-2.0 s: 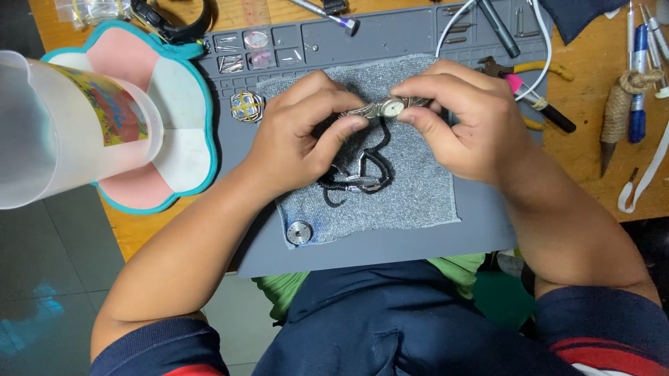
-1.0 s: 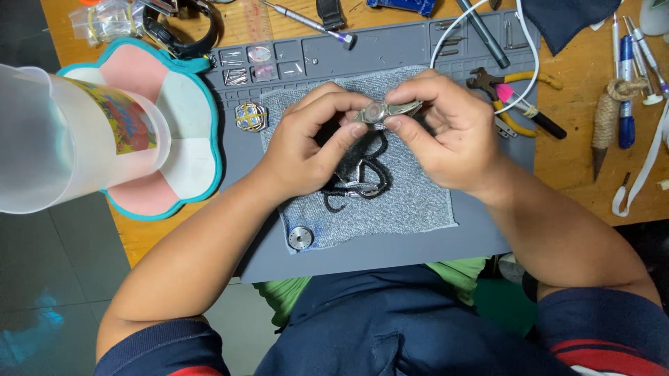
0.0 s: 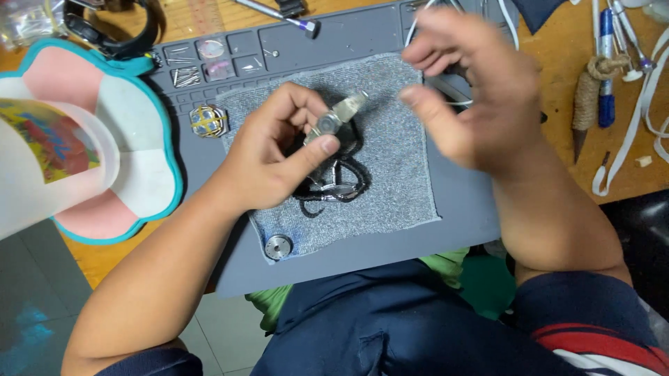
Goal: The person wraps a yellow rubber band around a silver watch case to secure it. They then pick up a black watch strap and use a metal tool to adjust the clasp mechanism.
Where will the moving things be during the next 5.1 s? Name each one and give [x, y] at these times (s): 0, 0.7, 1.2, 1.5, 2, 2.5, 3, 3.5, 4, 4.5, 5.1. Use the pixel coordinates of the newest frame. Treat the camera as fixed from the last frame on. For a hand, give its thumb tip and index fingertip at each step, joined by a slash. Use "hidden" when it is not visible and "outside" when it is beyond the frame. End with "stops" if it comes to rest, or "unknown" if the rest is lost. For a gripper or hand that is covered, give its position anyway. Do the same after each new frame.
silver metal wristwatch: [332, 121] [310, 100] [308, 99] [301, 87] [290, 87] [298, 109] [305, 128] [293, 103] [292, 96] [297, 96] [328, 110]
dark gray precision screwdriver: hidden hidden [488, 25] [522, 49] [424, 108] [390, 135] [379, 145] [508, 16] [448, 16] [461, 13] [410, 110]
small silver watch case back: [328, 123] hidden hidden hidden [290, 96] hidden hidden hidden hidden hidden hidden
small metal screwdriver bit: hidden hidden hidden hidden [339, 101] [334, 124] [343, 143] hidden hidden hidden [452, 19]
left hand: [332, 140]/[323, 122] [316, 119]/[332, 109] [316, 120]/[330, 109] [309, 109]/[323, 103] [309, 112]/[319, 82] [323, 128]/[325, 120] [330, 138]/[328, 137] [319, 126]/[310, 70] [318, 123]/[310, 68] [321, 123]/[315, 69] [351, 133]/[349, 102]
right hand: [405, 86]/[417, 41] [458, 41]/[462, 17] [488, 34]/[493, 26] [540, 69]/[543, 56] [470, 98]/[449, 95] [392, 147]/[377, 120] [364, 157]/[366, 131] [487, 27]/[501, 19] [434, 24]/[432, 13] [452, 33]/[463, 21] [370, 122]/[376, 110]

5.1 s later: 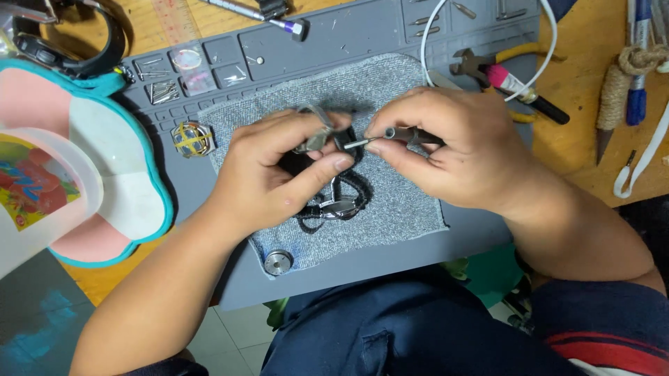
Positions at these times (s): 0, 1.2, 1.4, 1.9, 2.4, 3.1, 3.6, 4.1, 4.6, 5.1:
silver metal wristwatch: [320, 132] [325, 143] [330, 146] [303, 140] [281, 125] [298, 132] [287, 102] [302, 120] [331, 138] [334, 139]
dark gray precision screwdriver: [414, 136] [411, 122] [406, 124] [408, 116] [362, 134] [365, 138] [404, 111] [476, 194] [460, 205] [471, 201]
small silver watch case back: hidden hidden hidden hidden hidden hidden hidden [301, 120] [326, 149] [329, 148]
small metal screwdriver bit: [356, 143] [355, 154] [355, 156] [344, 143] [333, 131] [342, 137] [376, 85] [393, 89] [345, 154] [349, 150]
left hand: [346, 158]/[344, 121] [352, 165]/[345, 144] [353, 168]/[348, 144] [338, 155]/[334, 143] [321, 141]/[316, 130] [333, 151]/[328, 130] [292, 129]/[318, 89] [291, 136]/[331, 120] [323, 161]/[345, 138] [327, 163]/[349, 148]
right hand: [369, 142]/[374, 129] [365, 149]/[373, 124] [365, 157]/[375, 125] [366, 146]/[368, 107] [365, 145]/[350, 119] [379, 146]/[361, 131] [397, 119]/[392, 89] [414, 170]/[416, 129] [390, 191]/[381, 164] [392, 184]/[386, 154]

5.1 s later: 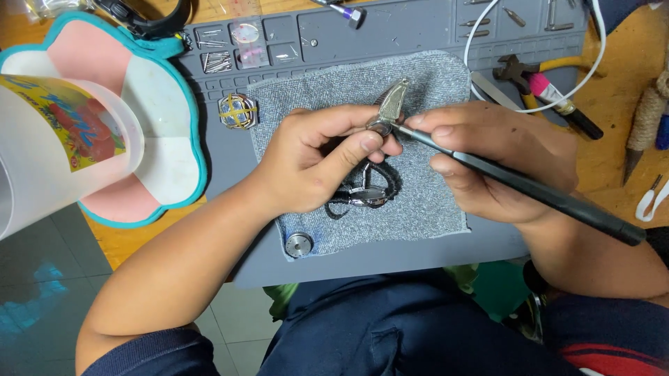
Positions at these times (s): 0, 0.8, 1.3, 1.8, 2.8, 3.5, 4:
silver metal wristwatch: [385, 119] [387, 130] [388, 131] [389, 131] [379, 111] [389, 128] [391, 138]
dark gray precision screwdriver: [520, 186] [538, 169] [541, 139] [545, 113] [517, 167] [424, 164] [419, 157]
small silver watch case back: [378, 127] [381, 139] [382, 139] [383, 138] [374, 118] [385, 131] [389, 142]
small metal screwdriver bit: [401, 128] [405, 139] [406, 137] [409, 133] hidden [432, 117] [420, 105]
left hand: [376, 141]/[396, 130] [376, 147]/[392, 132] [377, 147]/[395, 144] [378, 146]/[390, 151] [376, 137]/[392, 125] [387, 160]/[405, 137] [385, 159]/[410, 135]
right hand: [440, 166]/[438, 136] [446, 165]/[436, 143] [445, 147]/[434, 132] [454, 134]/[440, 119] [448, 136]/[436, 119] [394, 154]/[404, 158] [396, 154]/[395, 152]

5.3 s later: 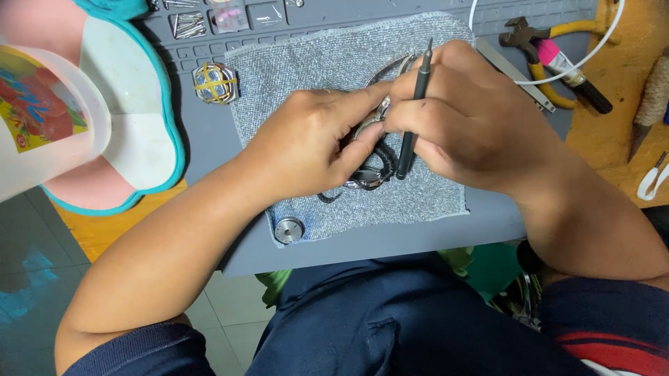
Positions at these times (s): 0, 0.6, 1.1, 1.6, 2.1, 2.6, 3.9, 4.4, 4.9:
silver metal wristwatch: [384, 104] [368, 64] [361, 51] [370, 68] [370, 71] [367, 71] [379, 99] [379, 111] [378, 107]
dark gray precision screwdriver: [415, 111] [482, 75] [497, 93] [519, 138] [488, 149] [495, 146] [519, 138] [521, 108] [525, 91]
small metal screwdriver bit: [430, 45] hidden hidden [395, 79] [390, 79] [388, 84] [393, 107] [394, 114] [396, 107]
left hand: [379, 128]/[402, 84] [367, 94]/[385, 54] [359, 87]/[375, 58] [362, 91]/[381, 80] [368, 99]/[383, 77] [361, 95]/[380, 77] [370, 110]/[382, 100] [372, 118]/[379, 118] [372, 116]/[382, 115]
right hand: [429, 105]/[392, 121] [474, 67]/[461, 67] [453, 84]/[453, 47] [436, 126]/[430, 87] [423, 134]/[415, 102] [432, 138]/[415, 105] [436, 133]/[424, 116] [427, 122]/[427, 108] [438, 100]/[427, 91]

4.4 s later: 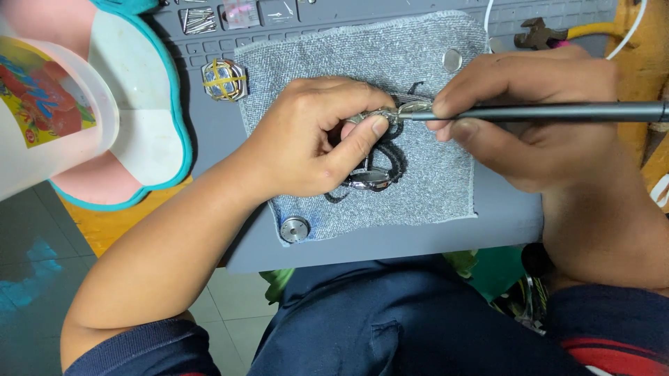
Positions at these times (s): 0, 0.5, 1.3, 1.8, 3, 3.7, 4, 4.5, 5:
silver metal wristwatch: [391, 113] [390, 109] [392, 106] [391, 101] [387, 97] [367, 54] [360, 52] [380, 78] [388, 69]
dark gray precision screwdriver: [538, 113] [542, 96] [548, 64] [553, 76] [554, 115] [545, 105] [516, 111] [449, 126] [480, 112]
small metal screwdriver bit: [407, 116] [408, 108] [411, 104] [407, 102] [403, 105] [401, 86] [454, 12] [407, 42] [453, 19]
left hand: [384, 119]/[390, 119] [384, 117]/[393, 116] [388, 116]/[396, 109] [388, 112]/[396, 106] [382, 108]/[389, 110] [390, 100]/[384, 61] [390, 94]/[373, 63] [401, 125]/[395, 79] [395, 127]/[406, 68]
right hand: [440, 125]/[440, 110] [452, 103]/[440, 93] [462, 66]/[444, 84] [466, 68]/[451, 87] [459, 115]/[442, 92] [460, 107]/[442, 71] [465, 101]/[456, 85] [411, 113]/[416, 136] [444, 85]/[445, 106]

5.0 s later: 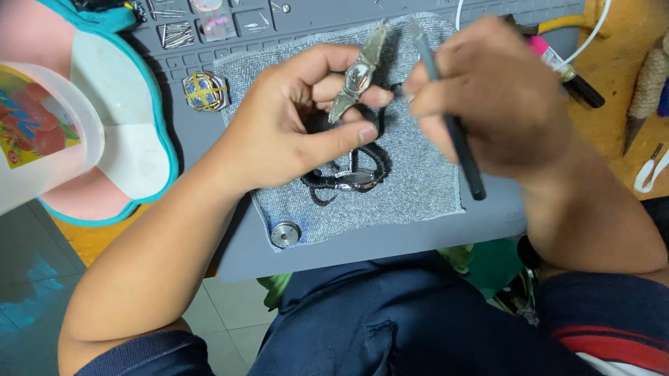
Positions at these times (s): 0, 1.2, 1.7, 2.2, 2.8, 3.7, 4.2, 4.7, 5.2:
silver metal wristwatch: [359, 76] [357, 81] [356, 79] [362, 87] [361, 93] [360, 93] [351, 70] [369, 101] [364, 78]
dark gray precision screwdriver: [450, 113] [489, 150] [472, 155] [469, 154] [497, 110] [488, 104] [485, 119] [432, 146] [448, 125]
small metal screwdriver bit: [416, 26] [382, 89] [378, 90] [382, 88] [378, 93] [377, 94] [377, 93] [388, 45] [420, 12]
left hand: [369, 131]/[375, 74] [345, 105]/[364, 105] [351, 106]/[363, 87] [354, 108]/[368, 88] [351, 113]/[370, 94] [346, 108]/[372, 94] [333, 93]/[362, 97] [360, 121]/[384, 98] [346, 106]/[360, 93]
right hand: [414, 89]/[416, 109] [432, 142]/[423, 102] [417, 142]/[408, 116] [411, 137]/[407, 113] [431, 112]/[417, 96] [432, 117]/[418, 94] [435, 121]/[419, 104] [384, 113]/[369, 121] [405, 90]/[392, 103]

